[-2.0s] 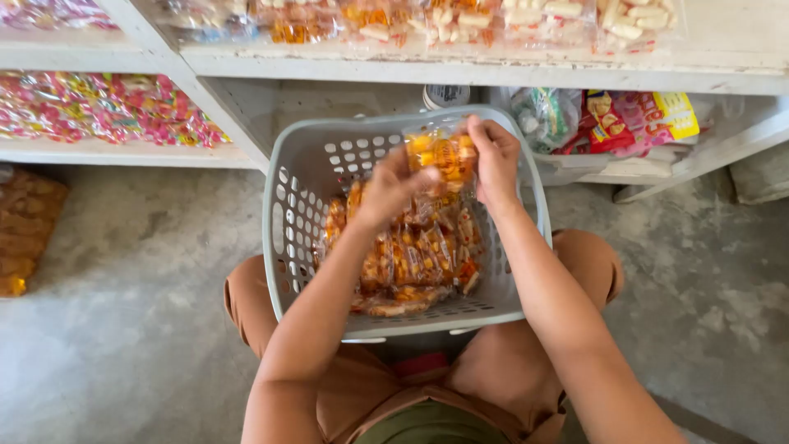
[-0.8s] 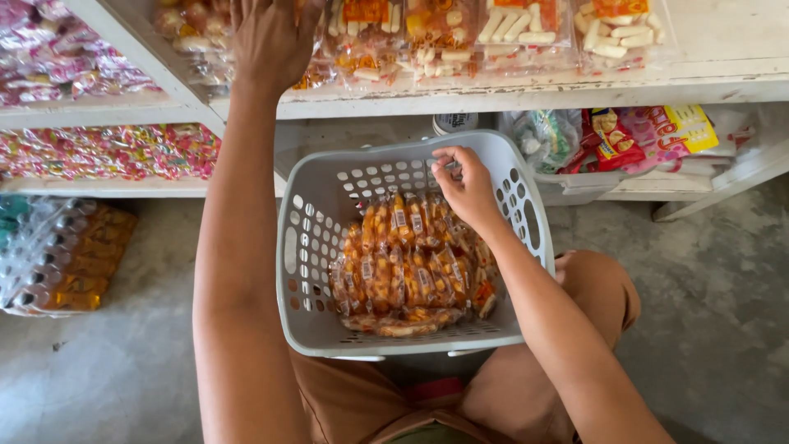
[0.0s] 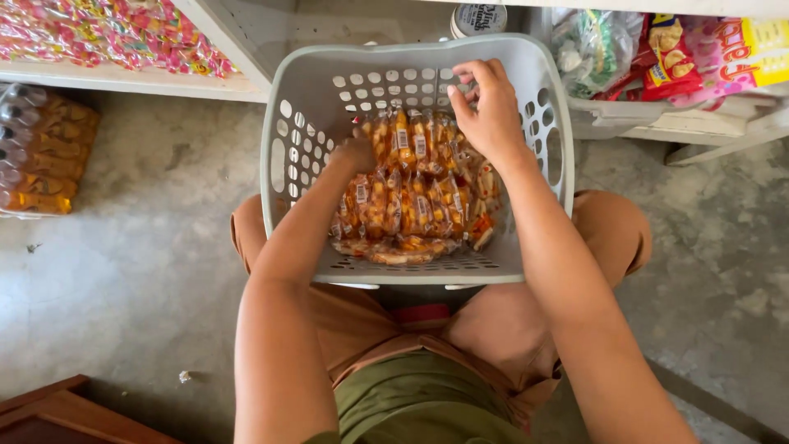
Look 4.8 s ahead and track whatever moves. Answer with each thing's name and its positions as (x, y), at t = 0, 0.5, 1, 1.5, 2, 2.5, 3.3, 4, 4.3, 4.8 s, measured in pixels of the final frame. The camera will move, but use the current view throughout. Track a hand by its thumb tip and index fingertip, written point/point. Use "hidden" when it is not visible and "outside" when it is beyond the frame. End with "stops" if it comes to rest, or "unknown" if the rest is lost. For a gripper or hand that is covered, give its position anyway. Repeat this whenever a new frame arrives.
clear packet of orange snacks: hidden (358, 122) (436, 70) (427, 117) (448, 130) (415, 98) (428, 95) (421, 86) (440, 131) (438, 88)
left hand: (362, 161)/(353, 133) (362, 141)/(346, 126) (434, 87)/(419, 75) (420, 74)/(418, 77) (444, 109)/(435, 109) (363, 68)/(375, 58) (378, 60)/(386, 62) (422, 100)/(407, 89) (412, 84)/(418, 104) (456, 126)/(395, 55)
right hand: (453, 90)/(453, 72) (446, 89)/(452, 73) (429, 50)/(433, 77) (437, 66)/(437, 85) (457, 58)/(453, 85) (442, 80)/(451, 76) (480, 48)/(473, 59) (440, 60)/(444, 55) (435, 72)/(433, 84) (481, 36)/(468, 64)

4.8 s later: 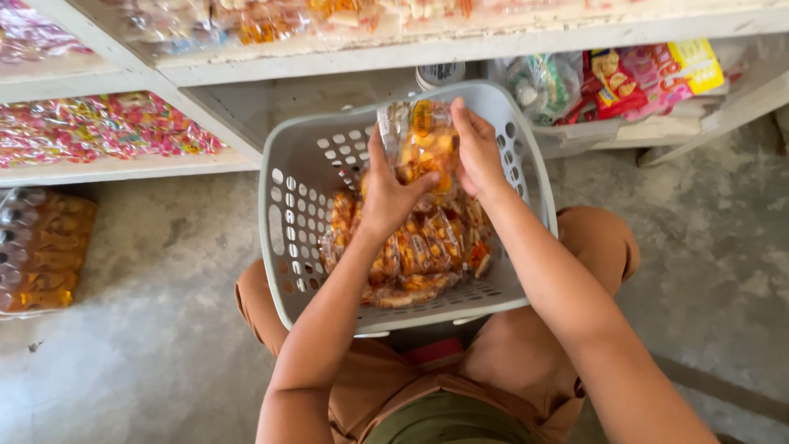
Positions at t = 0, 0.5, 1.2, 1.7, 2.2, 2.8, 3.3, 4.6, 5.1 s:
clear packet of orange snacks: (422, 144) (410, 103) outside hidden hidden hidden hidden hidden hidden
clear packet of orange snacks: hidden hidden hidden hidden (392, 183) (383, 140) (414, 155) (414, 126) (426, 144)
left hand: (443, 174)/(379, 122) (384, 122)/(333, 85) outside unknown
right hand: (452, 98)/(445, 121) (469, 97)/(441, 134) (439, 115)/(438, 109) (429, 131)/(427, 124) (432, 138)/(434, 129) (451, 108)/(418, 168) (410, 141)/(418, 125) (429, 109)/(428, 120) (435, 108)/(440, 105)

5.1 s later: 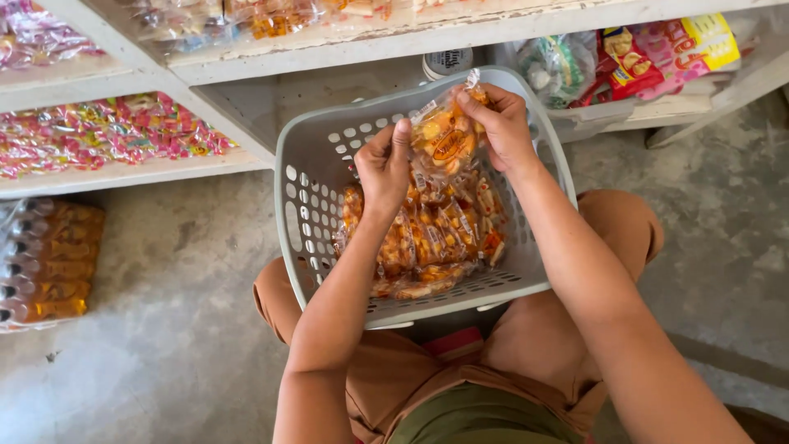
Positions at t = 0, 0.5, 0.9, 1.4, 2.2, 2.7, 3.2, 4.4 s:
clear packet of orange snacks: (445, 133) (421, 167) (435, 149) (408, 167) (439, 134) outside outside hidden
left hand: (404, 124)/(413, 152) (408, 129)/(406, 135) (405, 128)/(403, 142) (398, 124)/(392, 134) (459, 168)/(402, 114) outside outside (485, 79)/(486, 53)
right hand: (454, 95)/(458, 93) (420, 138)/(425, 121) (447, 101)/(448, 107) (430, 127)/(436, 134) (475, 90)/(466, 101) (489, 79)/(481, 84) (480, 89)/(479, 82) (476, 120)/(476, 113)

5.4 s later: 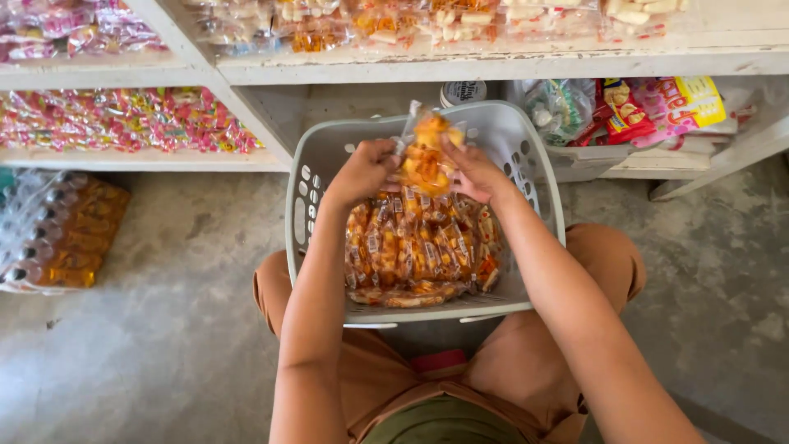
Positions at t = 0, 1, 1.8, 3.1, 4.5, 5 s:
clear packet of orange snacks: (429, 150) (450, 187) (431, 180) (422, 190) hidden hidden
clear packet of orange snacks: hidden hidden hidden hidden (406, 192) (420, 170)
left hand: (396, 158)/(398, 150) (435, 162)/(430, 164) (431, 166)/(420, 147) (419, 157)/(430, 175) (420, 209)/(404, 213) (394, 178)/(398, 179)
right hand: (436, 130)/(449, 144) (450, 128)/(443, 141) (421, 167)/(429, 130) (458, 127)/(416, 160) unknown

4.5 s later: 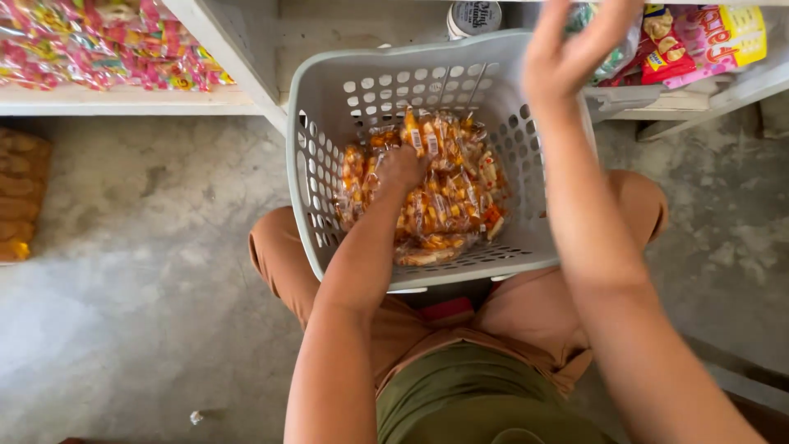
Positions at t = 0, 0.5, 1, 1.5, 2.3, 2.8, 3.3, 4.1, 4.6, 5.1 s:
clear packet of orange snacks: (412, 138) (439, 111) (447, 117) (499, 83) (453, 122) (470, 131) (468, 103) outside outside hidden
left hand: (430, 157)/(409, 162) (410, 121)/(415, 122) (431, 74)/(429, 70) (399, 71)/(429, 93) (442, 100)/(429, 99) (456, 101)/(448, 114) (462, 100)/(458, 90) (383, 59)/(390, 55) (411, 76)/(411, 71) (386, 70)/(384, 65)

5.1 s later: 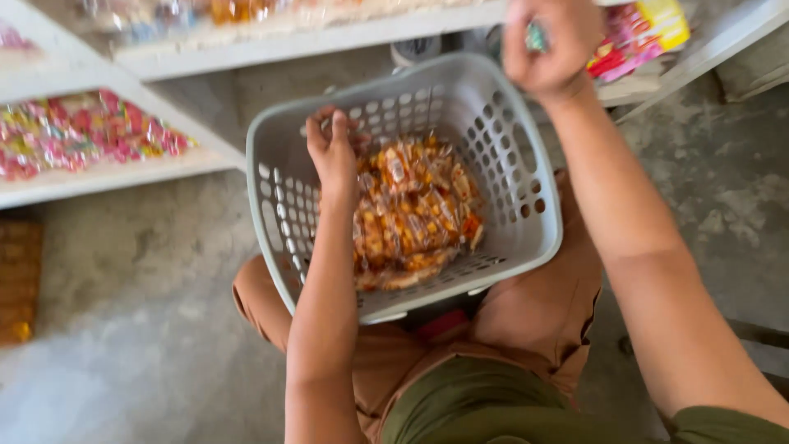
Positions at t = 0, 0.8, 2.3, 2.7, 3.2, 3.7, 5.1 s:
clear packet of orange snacks: hidden (359, 136) (375, 85) (398, 152) (393, 121) (417, 145) (365, 95)
left hand: (338, 117)/(336, 112) (329, 112)/(306, 109) (354, 120)/(328, 115) (401, 143)/(380, 140) (378, 120)/(373, 111) (394, 115)/(391, 130) (369, 115)/(353, 106)
right hand: (518, 11)/(518, 10) (354, 154)/(360, 130) (395, 80)/(399, 74) (380, 117)/(392, 118) (386, 109)/(390, 101) (385, 104)/(393, 102) (377, 122)/(382, 127)

